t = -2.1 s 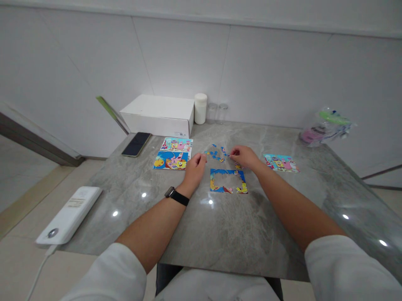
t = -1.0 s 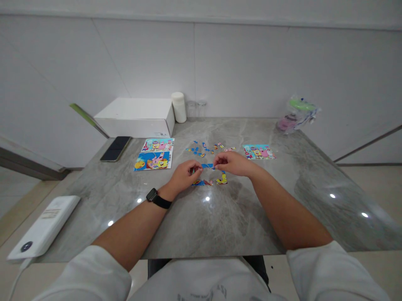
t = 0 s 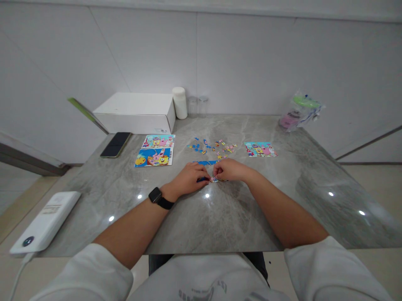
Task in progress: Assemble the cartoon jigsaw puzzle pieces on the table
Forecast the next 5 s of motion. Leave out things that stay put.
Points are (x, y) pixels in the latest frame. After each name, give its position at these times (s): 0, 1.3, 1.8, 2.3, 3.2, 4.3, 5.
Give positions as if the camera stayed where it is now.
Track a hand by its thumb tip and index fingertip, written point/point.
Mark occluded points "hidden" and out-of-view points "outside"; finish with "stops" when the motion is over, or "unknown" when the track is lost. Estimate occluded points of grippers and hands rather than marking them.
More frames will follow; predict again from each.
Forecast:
left hand: (209, 183)/(212, 181) (210, 182)/(214, 183) (209, 182)/(213, 182) (209, 182)/(212, 183) (210, 182)/(213, 183) (195, 181)/(197, 167) (193, 181)/(192, 173)
right hand: (216, 178)/(216, 178) (216, 178)/(215, 178) (218, 174)/(216, 175) (222, 174)/(221, 175) (218, 178)/(220, 177) (226, 180)/(221, 166) (224, 181)/(220, 170)

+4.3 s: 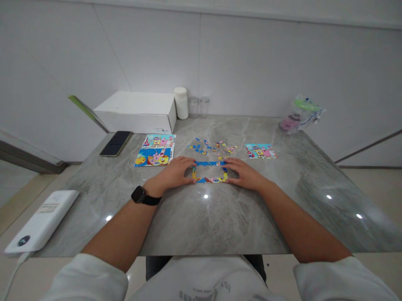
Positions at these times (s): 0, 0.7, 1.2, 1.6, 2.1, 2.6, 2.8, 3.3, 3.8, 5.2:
left hand: (195, 182)/(197, 168) (193, 182)/(192, 174) (194, 179)/(193, 174) (195, 178)/(194, 174) (196, 178)/(195, 174) (197, 176)/(195, 173) (196, 174)/(195, 173) (194, 172)/(194, 173) (191, 165)/(193, 164) (194, 178)/(195, 166)

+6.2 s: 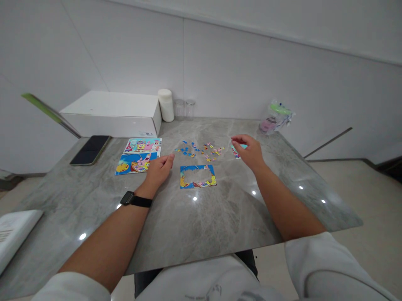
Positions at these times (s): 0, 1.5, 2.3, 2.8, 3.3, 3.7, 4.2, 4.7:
yellow cartoon-face puzzle piece: hidden (230, 127) (192, 161) (189, 160) (192, 159) (213, 156) (212, 177) (212, 179)
left hand: (172, 156)/(169, 169) (179, 159)/(174, 171) (193, 166)/(190, 168) (190, 162)/(185, 167) (192, 167)/(191, 167) (198, 179)/(201, 171) (209, 191)/(210, 188) (208, 198)/(214, 189)
right hand: (234, 142)/(232, 140) (229, 130)/(231, 130) (193, 163)/(193, 159) (189, 161)/(191, 162) (193, 157)/(194, 158) (213, 156)/(213, 157) (213, 175)/(210, 176) (212, 177)/(209, 178)

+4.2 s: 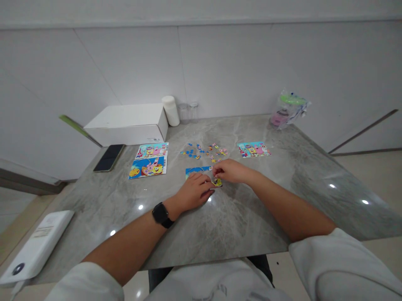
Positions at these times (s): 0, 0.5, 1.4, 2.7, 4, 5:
yellow patterned puzzle piece: hidden hidden hidden hidden (217, 147) (192, 160)
left hand: (213, 192)/(215, 189) (212, 200)/(219, 190) (213, 200)/(219, 192) (207, 183)/(206, 187) (197, 168)/(192, 180) (193, 162)/(192, 167)
right hand: (218, 176)/(215, 178) (217, 178)/(215, 179) (217, 179)/(215, 180) (225, 158)/(226, 160) (219, 149)/(217, 147) (193, 159)/(194, 159)

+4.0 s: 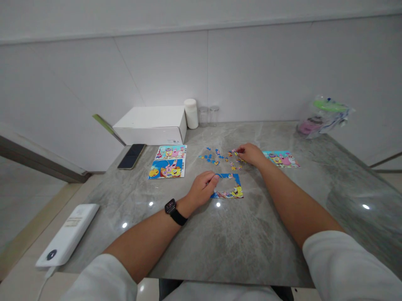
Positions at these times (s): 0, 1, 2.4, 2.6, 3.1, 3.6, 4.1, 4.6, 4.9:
yellow patterned puzzle piece: (236, 153) (214, 167) (216, 170) (217, 171) (218, 172) (233, 186) stops
left hand: (219, 176)/(213, 188) (215, 169)/(213, 174) (213, 169)/(214, 178) (218, 173)/(215, 178) (218, 175)/(217, 180) (231, 198)/(232, 198) (231, 205)/(234, 202) stops
right hand: (239, 155)/(236, 153) (215, 166)/(216, 166) (220, 171)/(217, 171) (220, 171)/(217, 171) (222, 173)/(219, 172) (236, 183)/(231, 184) (234, 186)/(229, 186) stops

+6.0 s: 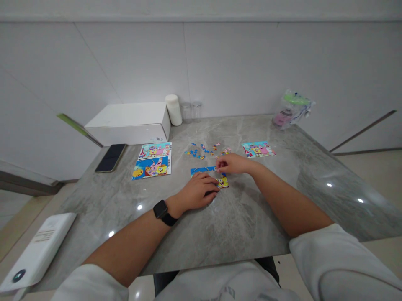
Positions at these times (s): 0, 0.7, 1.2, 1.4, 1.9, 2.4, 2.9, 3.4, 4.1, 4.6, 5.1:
yellow and blue puzzle piece: (219, 161) (219, 161) (219, 161) (219, 161) (219, 161) (219, 161) (210, 154) (200, 154) (195, 161) stops
left hand: (217, 195)/(221, 193) (186, 154)/(187, 165) (182, 155)/(182, 163) (182, 155)/(183, 163) (182, 155)/(182, 163) (183, 155)/(183, 164) (184, 156)/(185, 165) (189, 157)/(188, 161) (195, 162)/(194, 166) stops
right hand: (219, 171)/(219, 171) (230, 145)/(227, 146) (229, 147)/(226, 146) (228, 148)/(226, 148) (221, 158)/(221, 158) (220, 162)/(221, 161) (211, 156)/(210, 155) (202, 156)/(202, 154) (197, 162)/(198, 161) stops

